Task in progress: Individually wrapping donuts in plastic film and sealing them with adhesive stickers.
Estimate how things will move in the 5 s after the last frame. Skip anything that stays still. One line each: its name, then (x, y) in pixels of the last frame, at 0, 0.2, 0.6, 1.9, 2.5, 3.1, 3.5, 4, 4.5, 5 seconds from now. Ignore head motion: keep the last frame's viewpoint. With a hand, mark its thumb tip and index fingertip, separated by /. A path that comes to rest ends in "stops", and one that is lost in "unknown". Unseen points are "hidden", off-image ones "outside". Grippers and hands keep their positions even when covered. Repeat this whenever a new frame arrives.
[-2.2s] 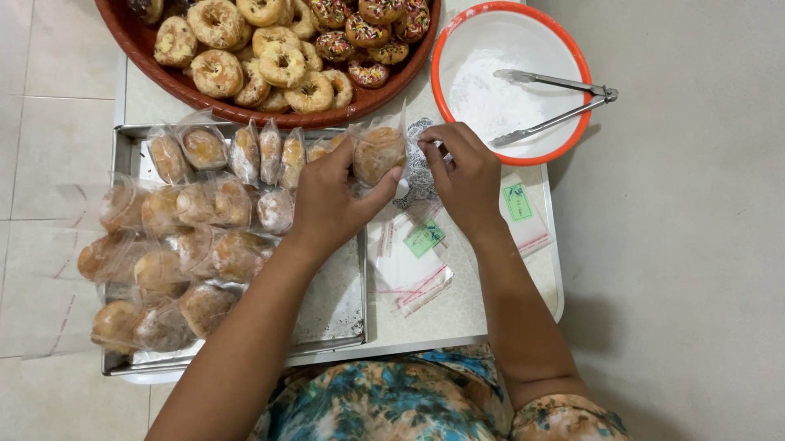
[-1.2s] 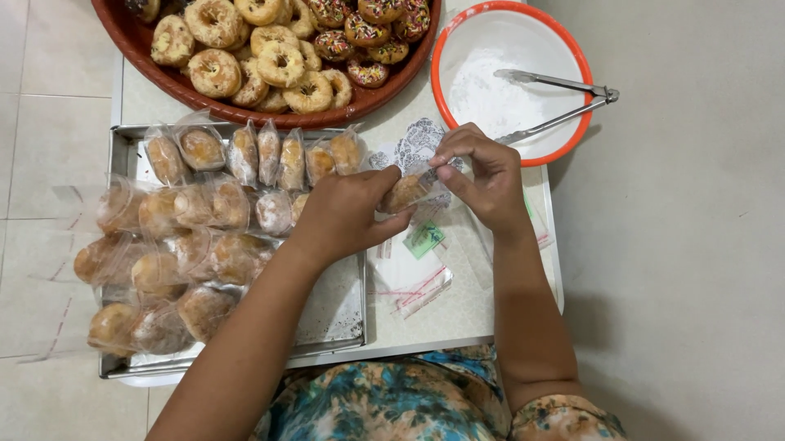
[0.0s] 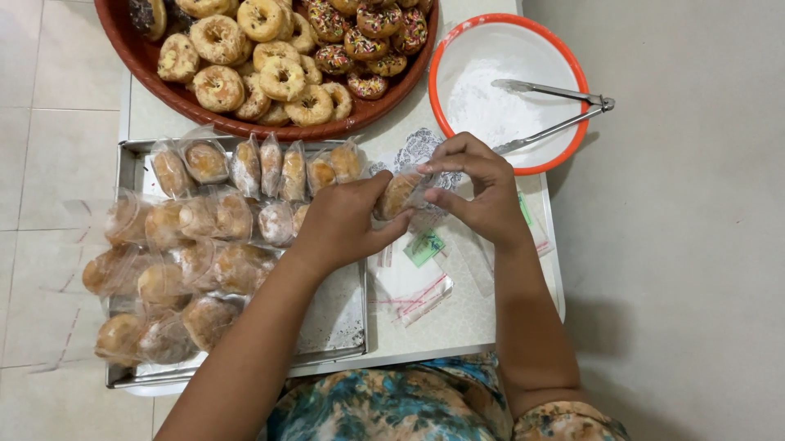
donut in clear plastic bag: (402, 196) (402, 190) (407, 193) (403, 190) (405, 193) (405, 193) (415, 193) (421, 207) (419, 191) (414, 191)
round black-and-white label: (420, 195) (418, 188) (420, 190) (406, 194) (405, 198) (409, 202) (417, 202) (424, 218) (420, 208) hidden
left hand: (411, 220)/(389, 201) (411, 214)/(388, 198) (414, 221)/(393, 194) (414, 222)/(395, 198) (415, 225)/(395, 207) (415, 223)/(396, 208) (417, 215)/(390, 214) (412, 202)/(396, 217) (409, 197)/(392, 213) (399, 191)/(386, 207)
right hand: (422, 193)/(423, 171) (425, 179)/(426, 165) (428, 170)/(430, 166) (417, 184)/(423, 177) (420, 188)/(412, 182) (423, 179)/(420, 173) (447, 158)/(438, 169) (441, 167)/(431, 180) (436, 154)/(427, 169) (443, 150)/(432, 166)

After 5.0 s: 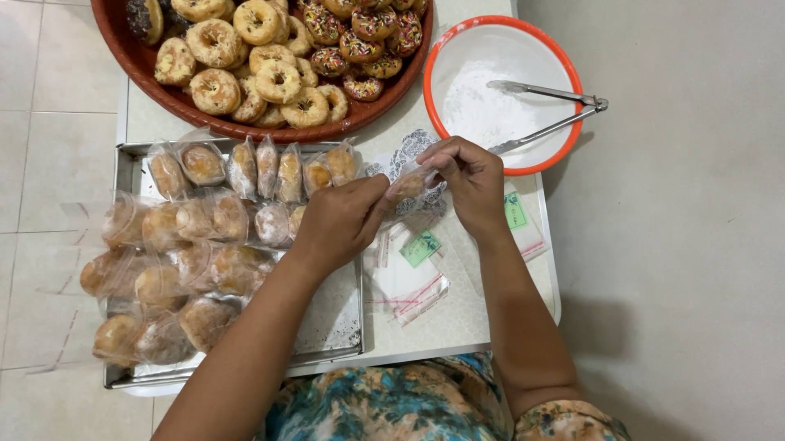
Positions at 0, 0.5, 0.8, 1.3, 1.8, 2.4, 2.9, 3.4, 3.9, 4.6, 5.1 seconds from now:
donut in clear plastic bag: (408, 192) (407, 192) (404, 202) (402, 202) (402, 203) (402, 203) (403, 202) (386, 178) (343, 165) (393, 191) (402, 195)
round black-and-white label: hidden hidden hidden hidden hidden hidden hidden (390, 191) (359, 172) (400, 201) (408, 208)
thin adhesive backing strip: hidden hidden hidden hidden hidden hidden hidden (446, 149) (395, 212) hidden hidden
left hand: (393, 192)/(381, 208) (392, 194)/(383, 205) (394, 194)/(384, 205) (391, 194)/(380, 202) (392, 195)/(385, 201) (392, 194)/(387, 199) (397, 195)/(387, 204) (369, 181)/(361, 200) (332, 182)/(334, 206) (375, 190)/(365, 215) (383, 188)/(377, 211)
right hand: (436, 151)/(427, 167) (434, 155)/(424, 167) (395, 188)/(399, 181) (391, 189)/(390, 178) (393, 191)/(399, 190) (394, 188)/(403, 191) (408, 182)/(407, 190) (476, 132)/(488, 136) (392, 199)/(391, 198) (420, 160)/(412, 144) (423, 162)/(411, 160)

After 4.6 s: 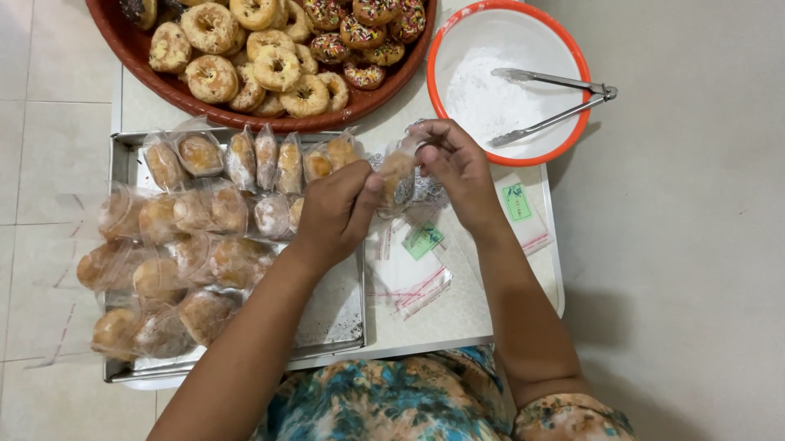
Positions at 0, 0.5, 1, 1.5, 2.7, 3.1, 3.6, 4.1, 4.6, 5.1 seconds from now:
donut in clear plastic bag: (395, 181) (404, 185) (398, 183) (393, 183) (386, 160) (381, 153) (394, 145) (396, 150) (416, 166) (412, 189)
round black-and-white label: (402, 191) (411, 198) (397, 198) (396, 195) hidden hidden hidden hidden hidden (413, 178)
left hand: (376, 180)/(366, 206) (385, 179)/(378, 202) (377, 173)/(375, 186) (373, 169)/(368, 180) (369, 159)/(361, 176) (360, 157)/(354, 182) (364, 156)/(370, 162) (409, 185)/(393, 180) (394, 185)/(381, 182) (383, 188)/(387, 164)
right hand: (423, 149)/(414, 132) (426, 151)/(414, 149) (421, 151)/(416, 152) (420, 151)/(414, 159) (421, 146)/(409, 164) (413, 152)/(411, 177) (410, 159)/(423, 184) (412, 170)/(429, 190) (461, 142)/(396, 155) (429, 164)/(413, 149)

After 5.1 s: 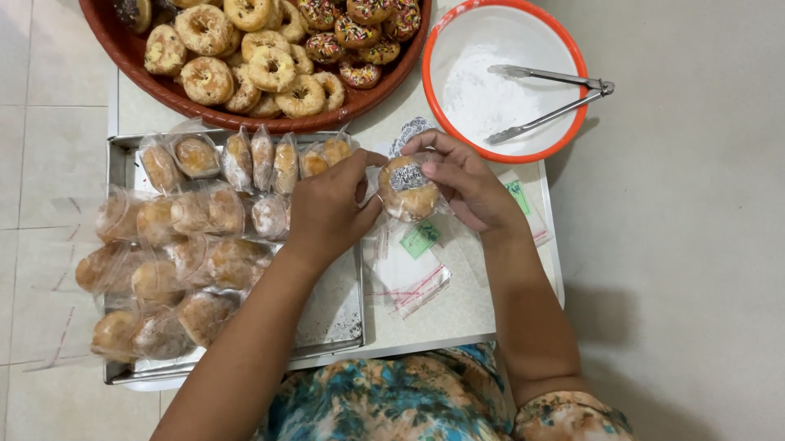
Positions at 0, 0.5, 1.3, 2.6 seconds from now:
donut in clear plastic bag: (407, 189) (399, 186) (393, 203) (133, 161)
round black-and-white label: (408, 178) (405, 180) (401, 213) hidden
left hand: (379, 188)/(381, 164) (362, 185)/(380, 174) (410, 224)/(387, 222) (117, 154)/(127, 131)
right hand: (424, 164)/(408, 149) (404, 155)/(402, 144) (430, 176)/(462, 161) (418, 156)/(431, 141)

